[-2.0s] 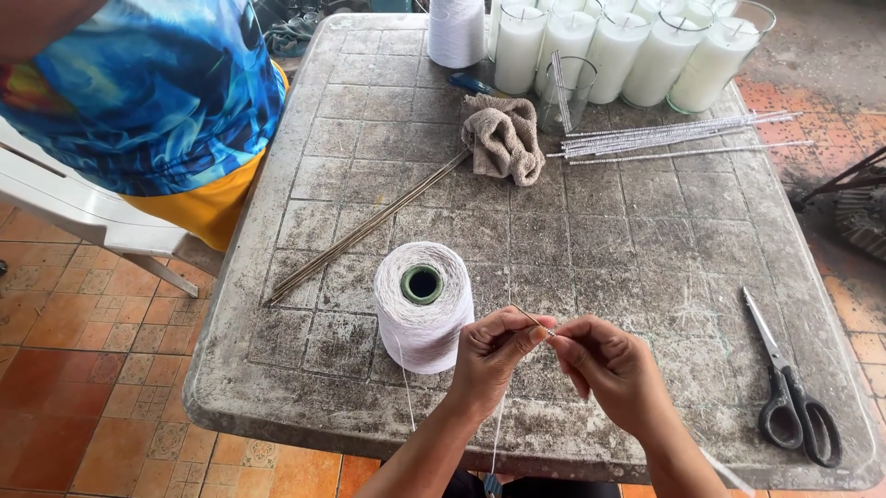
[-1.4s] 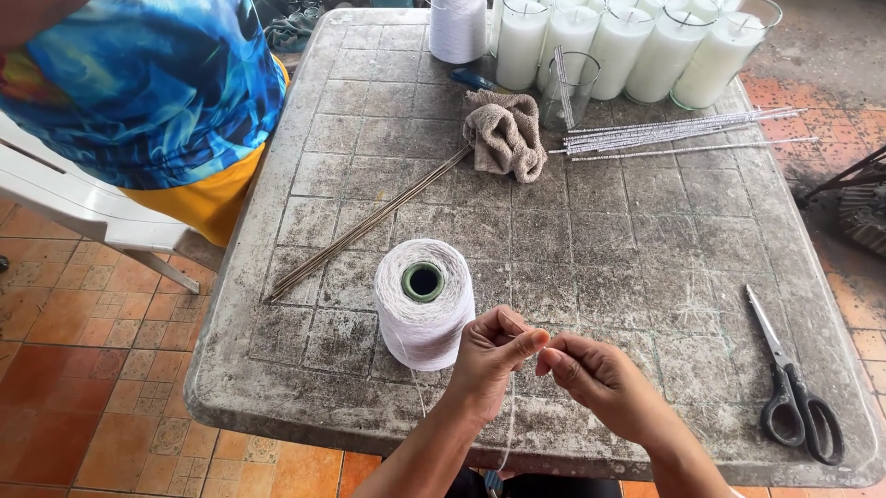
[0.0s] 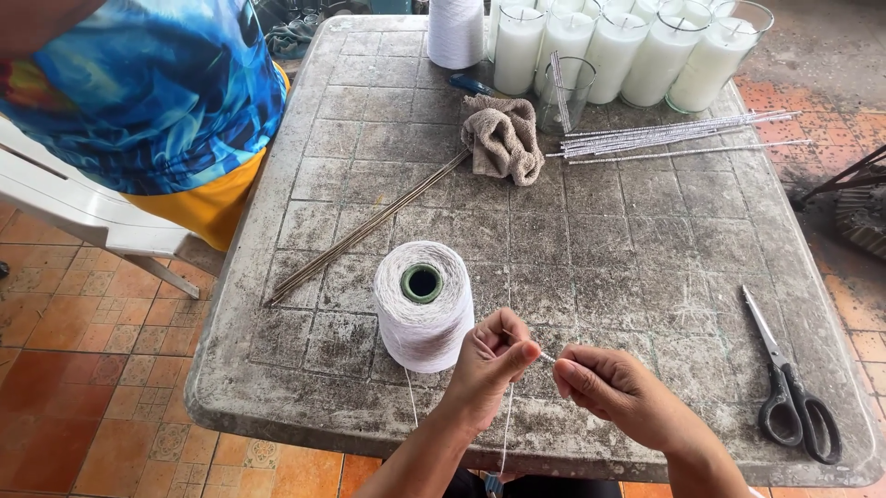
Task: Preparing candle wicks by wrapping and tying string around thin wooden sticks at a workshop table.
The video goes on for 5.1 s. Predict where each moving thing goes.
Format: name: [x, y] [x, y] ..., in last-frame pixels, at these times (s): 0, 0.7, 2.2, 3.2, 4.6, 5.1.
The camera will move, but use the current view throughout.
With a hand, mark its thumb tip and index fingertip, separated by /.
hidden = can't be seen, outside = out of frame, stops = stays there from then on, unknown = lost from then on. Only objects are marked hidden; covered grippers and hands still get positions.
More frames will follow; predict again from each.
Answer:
thin stick wrapped in white string: [620, 411] [633, 406] [659, 418] [681, 414] [735, 402] [731, 377]
strand of white string: [509, 405] [504, 408] [506, 416] [497, 422] [510, 422] [516, 432]
left hand: [534, 351]/[520, 351] [542, 350]/[553, 342] [549, 355]/[553, 346] [535, 336]/[536, 337] [557, 353]/[563, 359] [585, 388]/[584, 387]
right hand: [561, 367]/[568, 401] [564, 363]/[576, 393] [564, 365]/[552, 371] [565, 361]/[560, 356] [582, 350]/[577, 342] [598, 363]/[596, 351]

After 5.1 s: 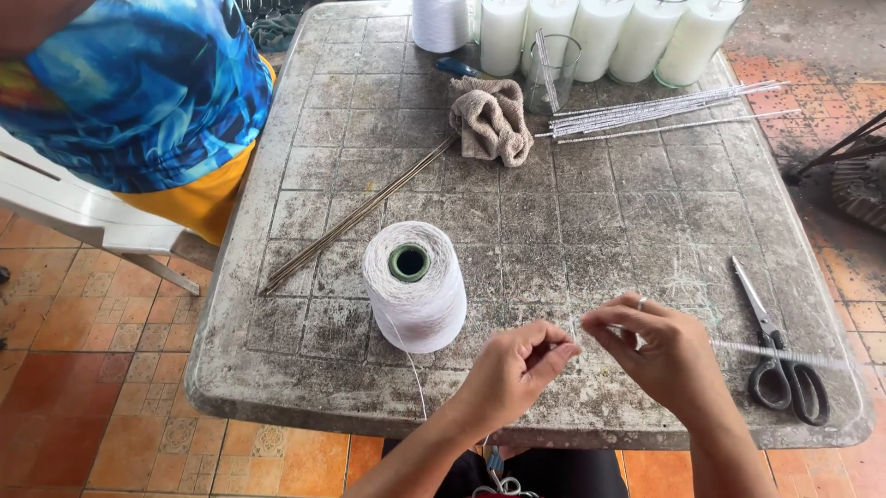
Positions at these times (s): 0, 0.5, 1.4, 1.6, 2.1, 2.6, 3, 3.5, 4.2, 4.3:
thin stick wrapped in white string: [714, 343] [721, 334] [733, 342] [735, 338] [731, 338] [752, 366] [753, 372] [733, 371] [714, 363] [697, 356]
strand of white string: [507, 404] [495, 405] [503, 407] [505, 405] [504, 406] [506, 396] [531, 416] [542, 375] [544, 368] [540, 365]
left hand: [573, 359]/[573, 359] [569, 331]/[568, 341] [579, 350]/[602, 300] [577, 332]/[587, 347] [595, 350]/[601, 365] [573, 322]/[584, 335] [582, 357]/[605, 362] [573, 320]/[575, 310] [549, 308]/[553, 320] [541, 303]/[547, 307]
right hand: [587, 335]/[584, 323] [584, 357]/[576, 348] [607, 330]/[606, 315] [607, 318]/[604, 315] [601, 330]/[596, 314] [603, 322]/[609, 316] [606, 318]/[614, 316] [592, 329]/[597, 326] [569, 317]/[569, 312] [577, 322]/[578, 317]

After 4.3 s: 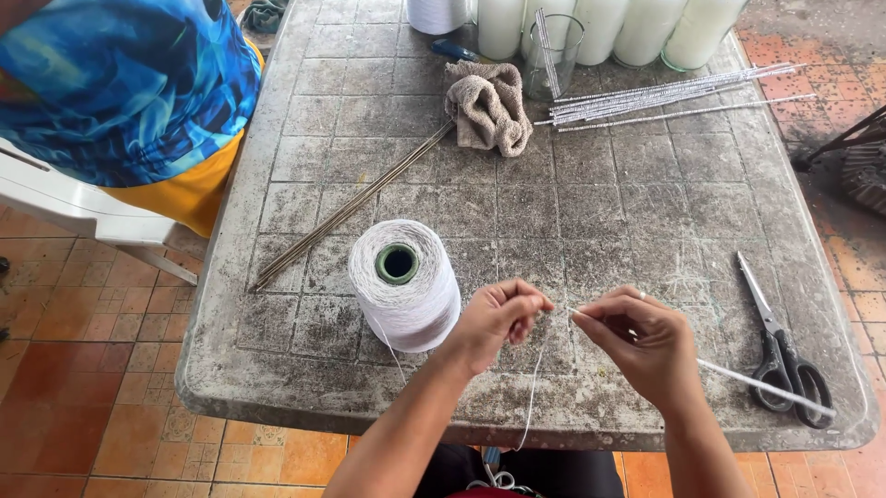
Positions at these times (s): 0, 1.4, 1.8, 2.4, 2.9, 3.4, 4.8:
thin stick wrapped in white string: [703, 362] [688, 367] [727, 359] [722, 359] [737, 361] [717, 354] [728, 373]
strand of white string: [537, 368] [532, 347] [554, 322] [526, 351] [560, 349] [527, 346] [547, 360]
left hand: [539, 304]/[545, 307] [555, 335]/[553, 337] [551, 341]/[559, 349] [561, 334]/[551, 334] [551, 364]/[556, 364] [562, 344]/[559, 331] [571, 340]/[563, 347]
right hand: [576, 324]/[578, 319] [574, 328]/[580, 321] [579, 308]/[587, 303] [563, 352]/[570, 345] [592, 319]/[602, 314] [556, 362]/[573, 365] [568, 343]/[575, 350]

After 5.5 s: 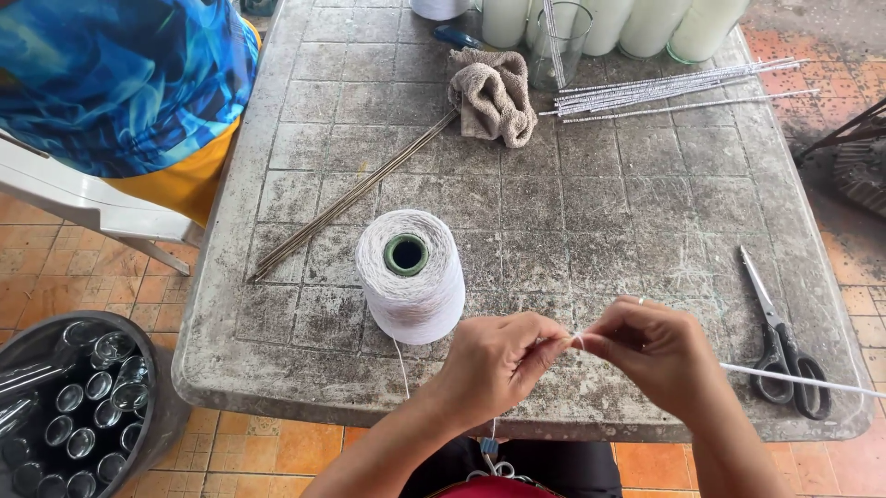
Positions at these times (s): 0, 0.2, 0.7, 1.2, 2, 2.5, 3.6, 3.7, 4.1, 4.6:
thin stick wrapped in white string: [734, 368] [702, 357] [742, 342] [715, 340] [699, 346] [661, 344] [660, 396] [660, 403] [697, 417] [848, 469]
strand of white string: [554, 343] [552, 339] [566, 328] [546, 331] [559, 360] [541, 333] [572, 337] [587, 347] [604, 346] [674, 321]
left hand: [562, 342]/[561, 348] [558, 340]/[560, 336] [553, 344]/[559, 344] [555, 340]/[561, 330] [560, 370]/[562, 366] [551, 339]/[550, 323] [570, 352]/[565, 348] [582, 361]/[576, 358] [613, 322]/[616, 338] [699, 279]/[689, 307]
right hand: [579, 352]/[584, 351] [581, 317]/[588, 316] [589, 302]/[599, 297] [566, 367]/[582, 366] [575, 362]/[583, 358] [563, 328]/[564, 325] [618, 307]/[591, 291] [620, 313]/[592, 299] [658, 324]/[630, 316] [783, 390]/[777, 376]

